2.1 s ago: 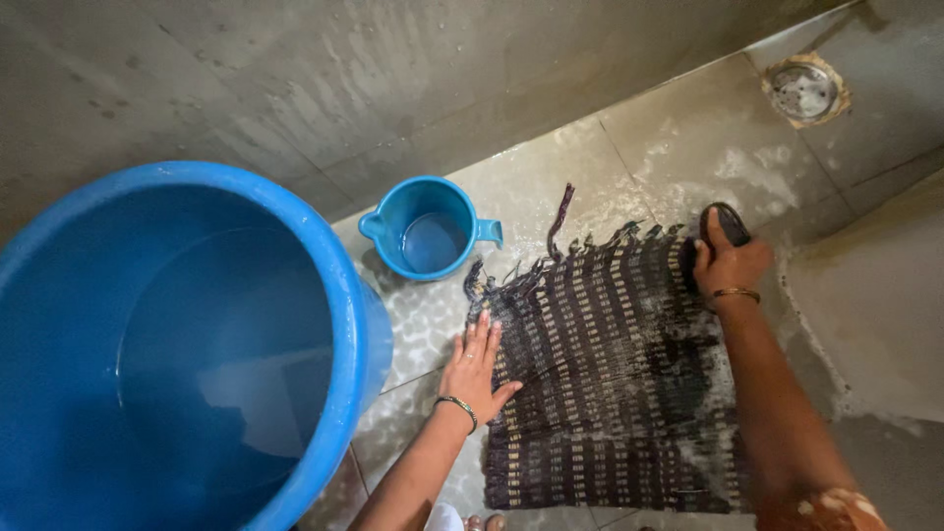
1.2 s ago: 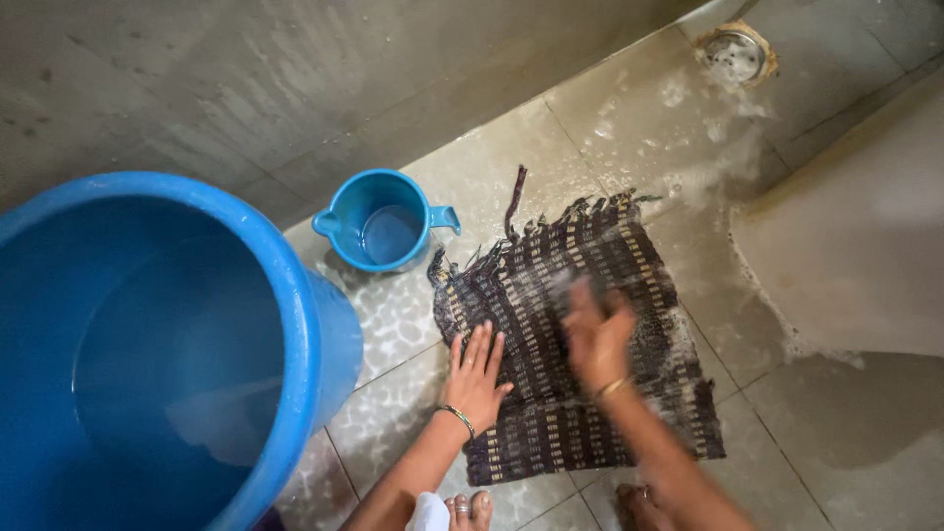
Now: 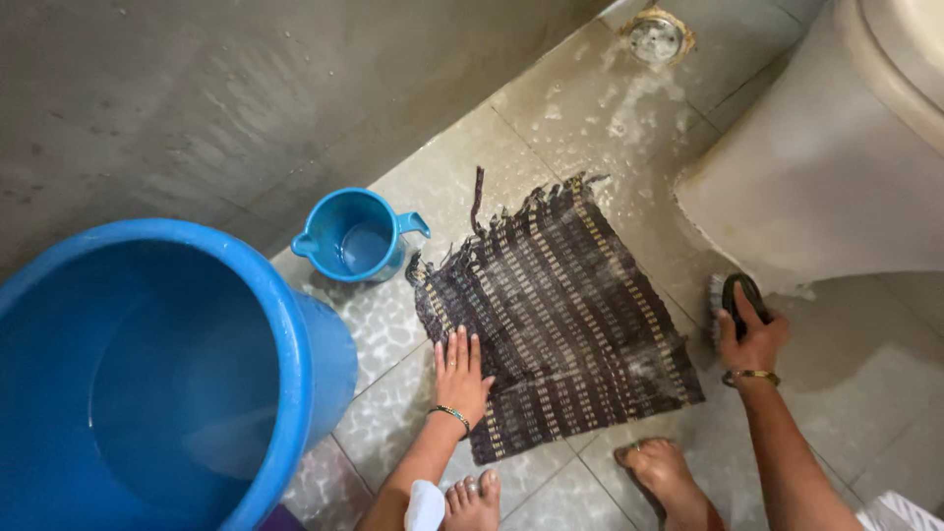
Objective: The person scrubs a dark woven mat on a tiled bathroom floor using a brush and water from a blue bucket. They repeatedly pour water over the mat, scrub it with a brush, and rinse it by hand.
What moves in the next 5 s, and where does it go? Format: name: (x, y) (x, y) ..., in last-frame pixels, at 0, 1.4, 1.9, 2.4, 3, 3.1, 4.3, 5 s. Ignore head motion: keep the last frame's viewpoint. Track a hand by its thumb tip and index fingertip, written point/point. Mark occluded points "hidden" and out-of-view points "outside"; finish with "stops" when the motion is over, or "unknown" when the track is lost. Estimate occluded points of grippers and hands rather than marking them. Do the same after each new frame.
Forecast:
dark woven mat: (553, 317) (598, 423) (661, 396) (659, 463) (637, 345) (621, 313) (547, 255) (569, 286)
black scrub brush: (739, 305) (764, 350) stops
left hand: (491, 379)/(473, 337) (640, 334)/(629, 260) (582, 390)/(576, 349) (514, 511)/(504, 435) (430, 304)/(430, 275) (420, 275)/(420, 231) (453, 397)/(462, 387) (390, 260)/(365, 259)
right hand: (716, 313)/(734, 288) (773, 434)/(750, 384) outside outside outside outside (712, 326)/(717, 312) (585, 336)/(574, 310)

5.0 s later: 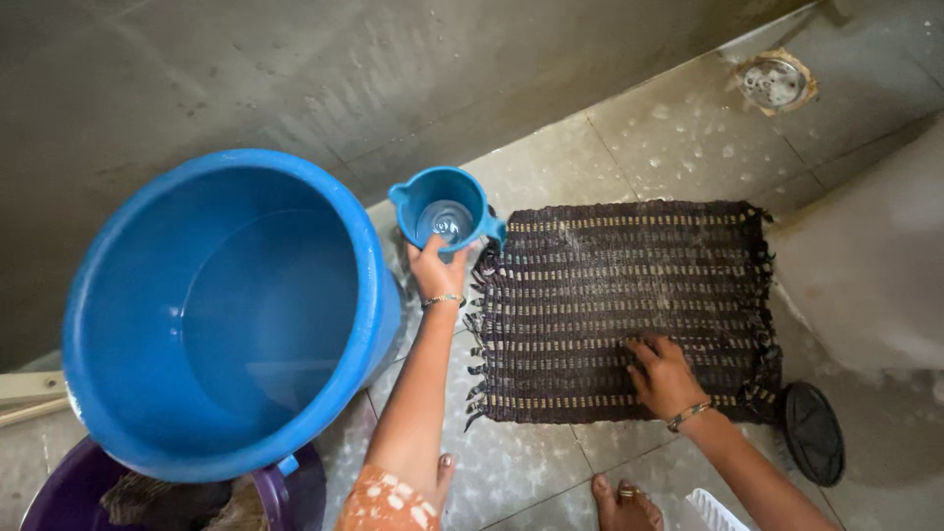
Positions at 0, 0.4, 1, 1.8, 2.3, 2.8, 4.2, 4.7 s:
black scrub brush: (813, 432) (813, 432) (813, 432) (813, 432) (813, 432) (813, 432) (670, 384) (679, 356)
small blue plastic mug: (443, 211) (529, 264) (176, 215) (314, 289) (288, 237) (596, 303) (416, 216) (416, 216)
left hand: (474, 245)/(453, 239) (563, 313)/(547, 303) (249, 277)/(226, 288) (309, 349)/(293, 314) (327, 355)/(240, 357) (596, 379)/(574, 339) (568, 368)/(555, 326) (474, 405)/(458, 365)
right hand: (635, 367)/(631, 340) (620, 318)/(613, 307) (611, 322)/(608, 326) (622, 359)/(616, 346) (620, 337)/(616, 332) (692, 308)/(668, 302) (667, 420)/(692, 367) (672, 376)/(677, 327)

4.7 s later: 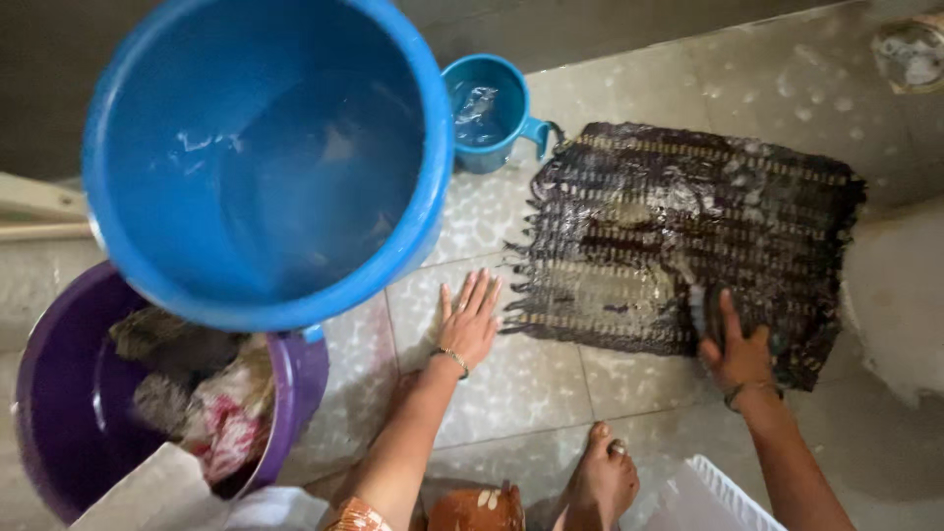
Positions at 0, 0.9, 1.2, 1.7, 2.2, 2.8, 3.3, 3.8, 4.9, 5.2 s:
black scrub brush: (715, 322) (650, 323) (646, 326) (646, 326) (646, 326) (646, 326) (646, 326) (646, 326) (595, 305) (666, 308)
left hand: (504, 316)/(497, 273) (528, 321)/(497, 271) (533, 317)/(501, 266) (535, 315)/(505, 262) (534, 314)/(504, 260) (536, 315)/(505, 260) (537, 318)/(505, 263) (536, 318)/(503, 263) (520, 352)/(534, 316) (525, 356)/(536, 320)
right hand: (708, 337)/(733, 290) (625, 318)/(667, 271) (631, 465)/(631, 428) (584, 443)/(588, 432) (572, 428)/(582, 406) (574, 434)/(585, 421) (575, 449)/(574, 431) (569, 442)/(574, 414) (575, 329)/(579, 290) (629, 316)/(658, 276)

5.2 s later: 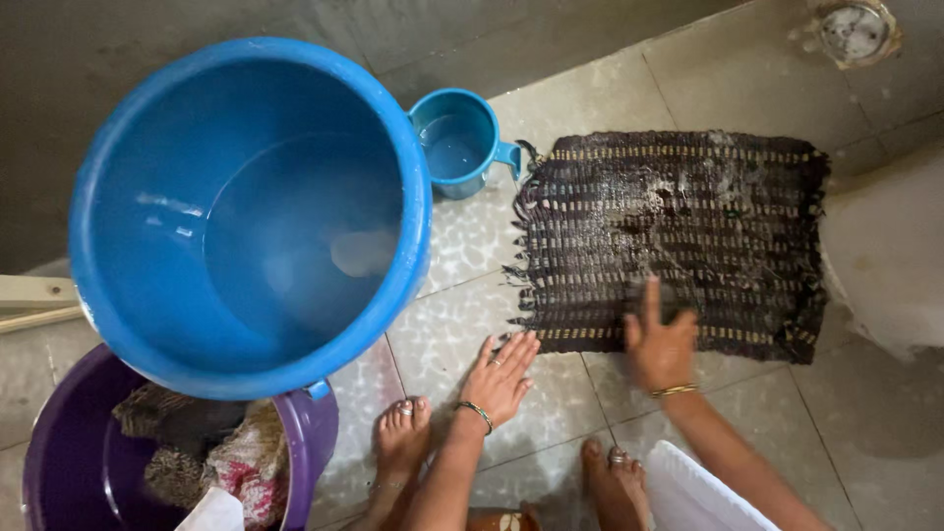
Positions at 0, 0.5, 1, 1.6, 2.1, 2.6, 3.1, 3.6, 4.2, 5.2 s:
black scrub brush: (661, 307) (711, 330) (743, 340) (683, 306) (513, 289) (499, 322) (614, 207) (564, 285) (599, 306) (684, 269)
left hand: (530, 378)/(536, 340) (532, 380)/(540, 344) (514, 370)/(530, 337) (496, 372)/(505, 335) (482, 371)/(497, 340) (489, 372)/(500, 345) (507, 351)/(511, 329) (534, 313)/(528, 274) stops
right hand: (626, 321)/(647, 278) (705, 315)/(731, 284) (722, 357)/(762, 313) (661, 336)/(678, 285) (518, 313)/(490, 287) (491, 321)/(499, 282) (620, 178)/(612, 166) (556, 289)/(575, 265) (586, 326)/(576, 293) (674, 282)/(684, 243)

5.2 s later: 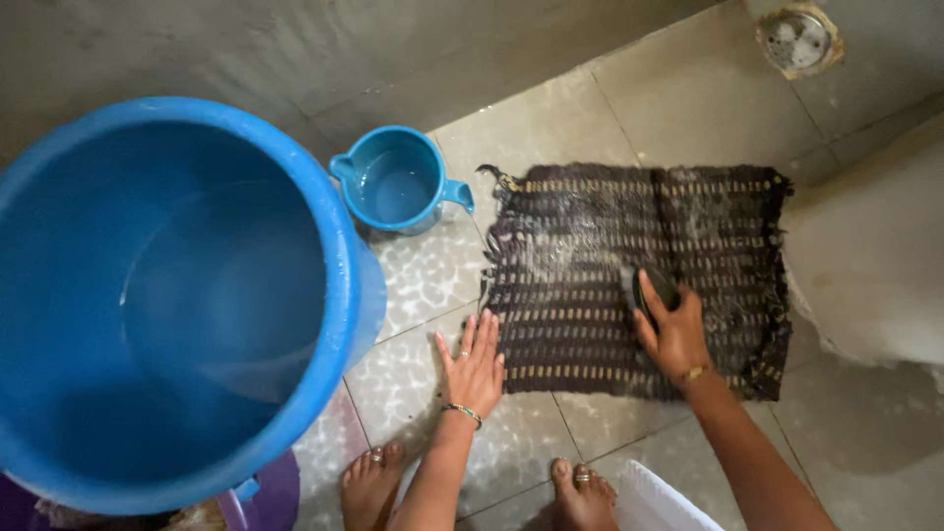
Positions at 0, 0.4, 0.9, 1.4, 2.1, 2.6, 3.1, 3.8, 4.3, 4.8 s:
black scrub brush: (651, 295) (608, 324) (624, 239) (578, 235) (564, 206) (649, 276) (566, 293) (596, 231) (510, 270) (556, 231)
left hand: (500, 356)/(493, 319) (498, 359)/(481, 324) (498, 354)/(484, 316) (496, 354)/(482, 316) (498, 350)/(475, 314) (513, 347)/(511, 308) (528, 351)/(518, 313) (522, 352)/(512, 314) (522, 359)/(511, 321) (523, 354)/(512, 313)
right hand: (640, 314)/(646, 275) (611, 319)/(624, 281) (599, 250)/(603, 215) (561, 225)/(570, 256) (558, 217)/(555, 185) (638, 295)/(642, 259) (557, 312)/(547, 277) (581, 253)/(576, 226) (507, 300)/(491, 277) (547, 243)/(567, 223)

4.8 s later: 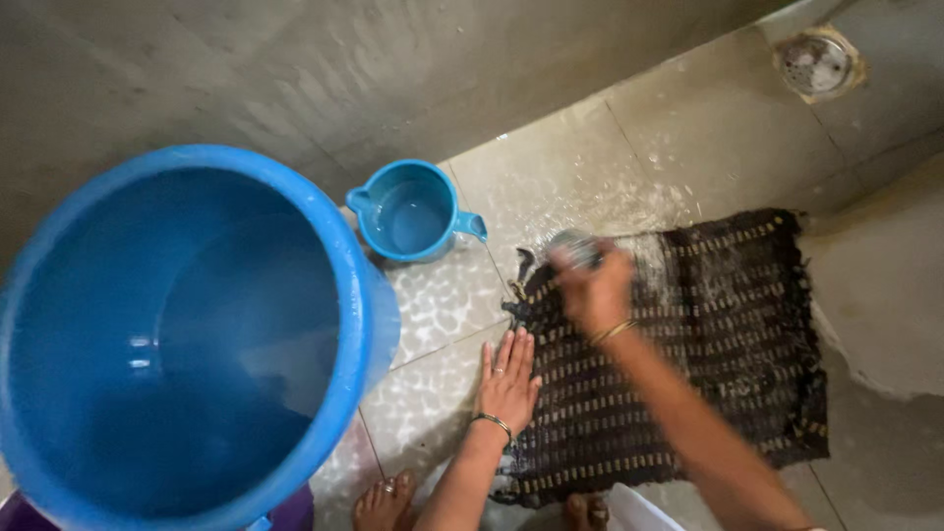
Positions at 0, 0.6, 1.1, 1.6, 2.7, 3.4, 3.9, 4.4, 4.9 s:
dark woven mat: (664, 358) (674, 364) (635, 331) (601, 308) stops
black scrub brush: (575, 252) (675, 253) (724, 322) (699, 326) (549, 349) (717, 314) (624, 369) (567, 401) (706, 340)
small blue plastic mug: (409, 211) (409, 211) (409, 211) (409, 211) (411, 179) (399, 191) stops
left hand: (539, 375)/(529, 333) (585, 363)/(576, 321) (541, 309)/(532, 268) (461, 273)/(421, 248) (460, 206)/(435, 219) (534, 388)/(500, 350) (528, 395)/(515, 356) (550, 449)/(515, 354) (548, 458)/(514, 354)
right hand: (566, 264)/(587, 244) (688, 235)/(696, 215) (725, 309)/(746, 282) (691, 321)/(702, 293) (541, 371)/(533, 337) (704, 324)/(737, 288) (608, 392)/(606, 352) (566, 411)/(577, 371) (676, 355)/(687, 316)

